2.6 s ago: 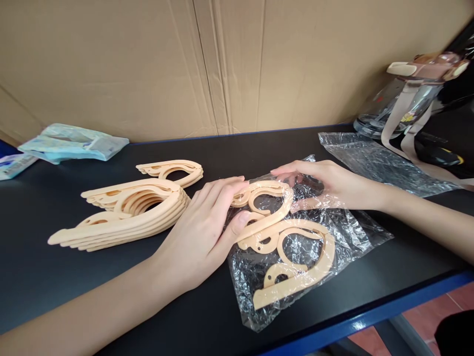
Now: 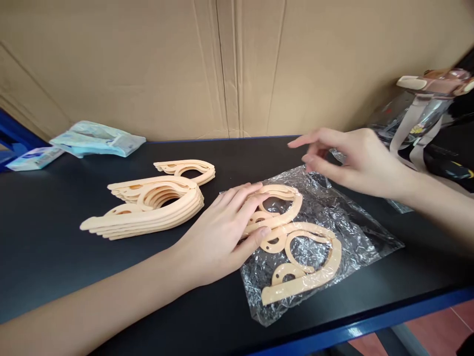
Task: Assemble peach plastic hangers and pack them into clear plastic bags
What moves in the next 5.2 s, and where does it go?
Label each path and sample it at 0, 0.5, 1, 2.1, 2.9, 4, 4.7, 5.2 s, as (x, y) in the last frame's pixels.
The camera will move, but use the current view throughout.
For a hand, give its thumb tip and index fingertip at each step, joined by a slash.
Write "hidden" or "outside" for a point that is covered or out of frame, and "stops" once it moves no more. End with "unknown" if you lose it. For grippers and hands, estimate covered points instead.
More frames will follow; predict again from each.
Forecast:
clear plastic bag: (311, 242) (308, 245) (308, 244) (296, 218) (297, 213) stops
peach folding hanger: (274, 208) (273, 206) (273, 206) (264, 191) (264, 188) stops
peach folding hanger: (187, 170) (185, 171) (185, 170) (311, 135) (342, 201) (345, 197) (331, 215) (299, 227)
left hand: (270, 229)/(271, 200) (268, 229)/(270, 202) (268, 230)/(269, 199) (250, 205)/(265, 193) (281, 267)/(277, 199) (279, 259)/(279, 199) stops
right hand: (304, 161)/(289, 151) (207, 181)/(191, 166) (198, 182)/(173, 154) (323, 155)/(312, 115) (361, 214)/(332, 181) (365, 209)/(339, 174) (355, 226)/(323, 188) (337, 235)/(300, 196)

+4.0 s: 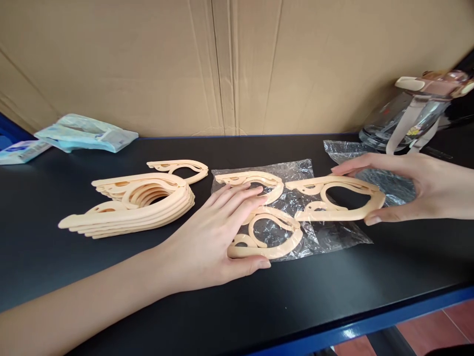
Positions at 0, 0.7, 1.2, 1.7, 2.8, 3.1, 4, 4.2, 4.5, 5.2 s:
peach folding hanger: (338, 199) (323, 217) (289, 229) (268, 231) (261, 230) (267, 230) (267, 230) (266, 229) (263, 226) (262, 225)
left hand: (268, 261)/(271, 200) (267, 260)/(271, 197) (267, 259)/(271, 196) (265, 258)/(274, 197) (259, 250)/(275, 202) (262, 253)/(272, 200) (262, 254)/(271, 202) (262, 254)/(270, 200) (263, 253)/(270, 201) (264, 250)/(271, 202)
right hand: (357, 211)/(333, 175) (347, 229)/(316, 189) (328, 238)/(292, 197) (309, 244)/(281, 201) (301, 244)/(277, 213) (302, 243)/(277, 228) (310, 240)/(284, 204) (309, 242)/(279, 201) (307, 240)/(279, 198) (301, 236)/(282, 195)

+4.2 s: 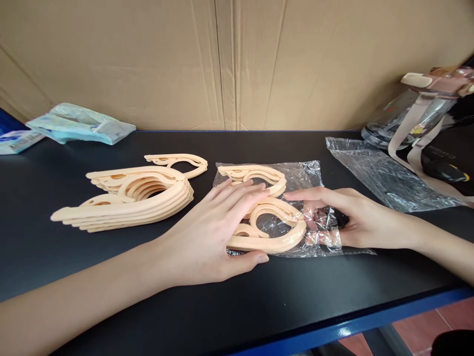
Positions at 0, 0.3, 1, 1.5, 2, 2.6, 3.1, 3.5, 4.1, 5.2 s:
peach folding hanger: (179, 165) (179, 165) (179, 165) (179, 165) (179, 165) (179, 165) (179, 165) (173, 162) (178, 158) (323, 192)
left hand: (262, 251)/(270, 196) (262, 249)/(271, 197) (263, 247)/(271, 198) (264, 247)/(274, 200) (262, 247)/(271, 200) (261, 246)/(273, 208) (274, 265)/(274, 206) (274, 267)/(271, 205) (275, 266)/(272, 206) (272, 263)/(272, 196)
right hand: (310, 239)/(281, 197) (308, 237)/(281, 194) (302, 233)/(284, 191) (299, 229)/(281, 191) (300, 231)/(281, 199) (325, 181)/(307, 150) (213, 170)/(190, 135) (196, 170)/(169, 138) (191, 169)/(162, 134) (335, 208)/(318, 161)

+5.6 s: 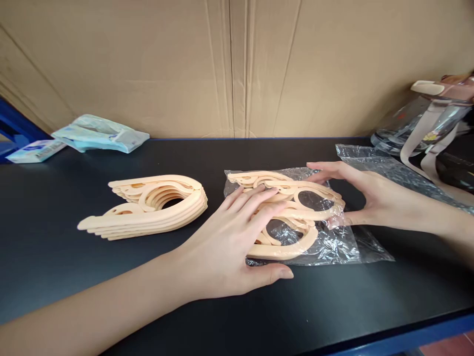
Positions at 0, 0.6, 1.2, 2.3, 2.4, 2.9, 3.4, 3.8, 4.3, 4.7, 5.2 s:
clear plastic bag: (298, 219) (297, 218) (299, 219) (301, 219) (302, 217) (306, 221) (305, 221) (307, 232) (302, 233) (299, 231) (297, 231)
peach folding hanger: (307, 201) (286, 206) (277, 201) (278, 202) (278, 201) (279, 203) (280, 205) (281, 205) (283, 204) (278, 204) (277, 205)
left hand: (291, 275)/(288, 206) (292, 272)/(287, 206) (290, 269)/(288, 208) (290, 279)/(304, 220) (291, 284)/(305, 228) (293, 286)/(304, 232) (292, 288)/(303, 236) (297, 282)/(289, 237) (297, 292)/(307, 241) (298, 294)/(307, 243) (301, 306)/(307, 256)
right hand: (326, 221)/(307, 166) (318, 216)/(303, 171) (317, 204)/(307, 170) (326, 185)/(321, 160) (328, 181)/(322, 154) (327, 189)/(315, 159) (333, 170)/(330, 181) (344, 181)/(341, 187) (341, 199)/(316, 215) (343, 175)/(325, 179) (336, 201)/(329, 198)

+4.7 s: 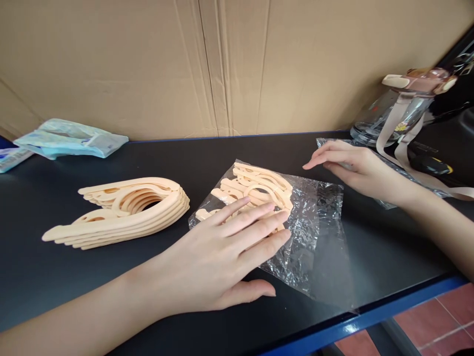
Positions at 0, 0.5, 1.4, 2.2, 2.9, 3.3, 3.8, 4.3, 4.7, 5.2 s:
clear plastic bag: (278, 225) (277, 226) (262, 212) (259, 205) (259, 205) (258, 205) (258, 225) stops
peach folding hanger: (256, 201) (256, 202) (266, 201) (264, 194) (263, 194) (263, 194) (262, 204) stops
left hand: (275, 286)/(285, 236) (278, 297)/(286, 249) (274, 305)/(307, 312) (251, 249)/(255, 253) (247, 237)/(265, 237) (259, 233)/(275, 225) (275, 262)/(286, 226) (277, 268)/(287, 223) (277, 269)/(287, 224) (264, 263)/(286, 222)
right hand: (319, 168)/(303, 174) (313, 193)/(308, 191) (295, 171)/(306, 186) (295, 175)/(303, 181) (297, 177)/(294, 186) (293, 182)/(289, 184) (290, 197)/(272, 183) (295, 203)/(273, 189) (292, 219)/(266, 185) (290, 219)/(267, 185)

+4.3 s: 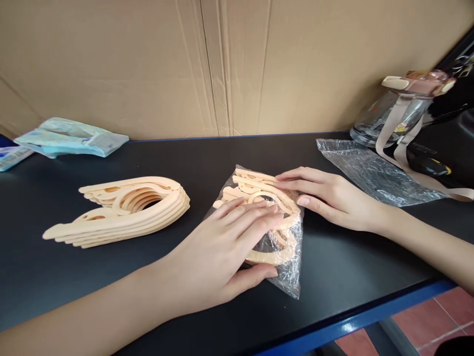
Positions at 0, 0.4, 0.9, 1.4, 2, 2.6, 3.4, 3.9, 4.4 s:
clear plastic bag: (259, 225) (259, 223) (261, 225) (260, 205) (241, 147) (248, 150) stops
peach folding hanger: (261, 205) (261, 205) (262, 205) (257, 191) hidden hidden hidden hidden hidden
clear plastic bag: (378, 173) (378, 173) (378, 173) (378, 173) (362, 171) (324, 242) (247, 266) (296, 281) (300, 278)
left hand: (277, 268)/(287, 223) (277, 268)/(287, 224) (263, 262)/(286, 222) (268, 232)/(276, 205) (259, 161)/(251, 151) (306, 309)/(297, 251) (276, 258)/(257, 233) (278, 269)/(295, 239) (278, 276)/(292, 242)
right hand: (295, 202)/(273, 189) (292, 218)/(266, 185) (290, 219)/(267, 185) (305, 189)/(283, 163) (337, 165)/(344, 158) (324, 225)/(311, 225) (323, 235)/(304, 234) (261, 216)/(240, 203) (164, 229)/(154, 210)

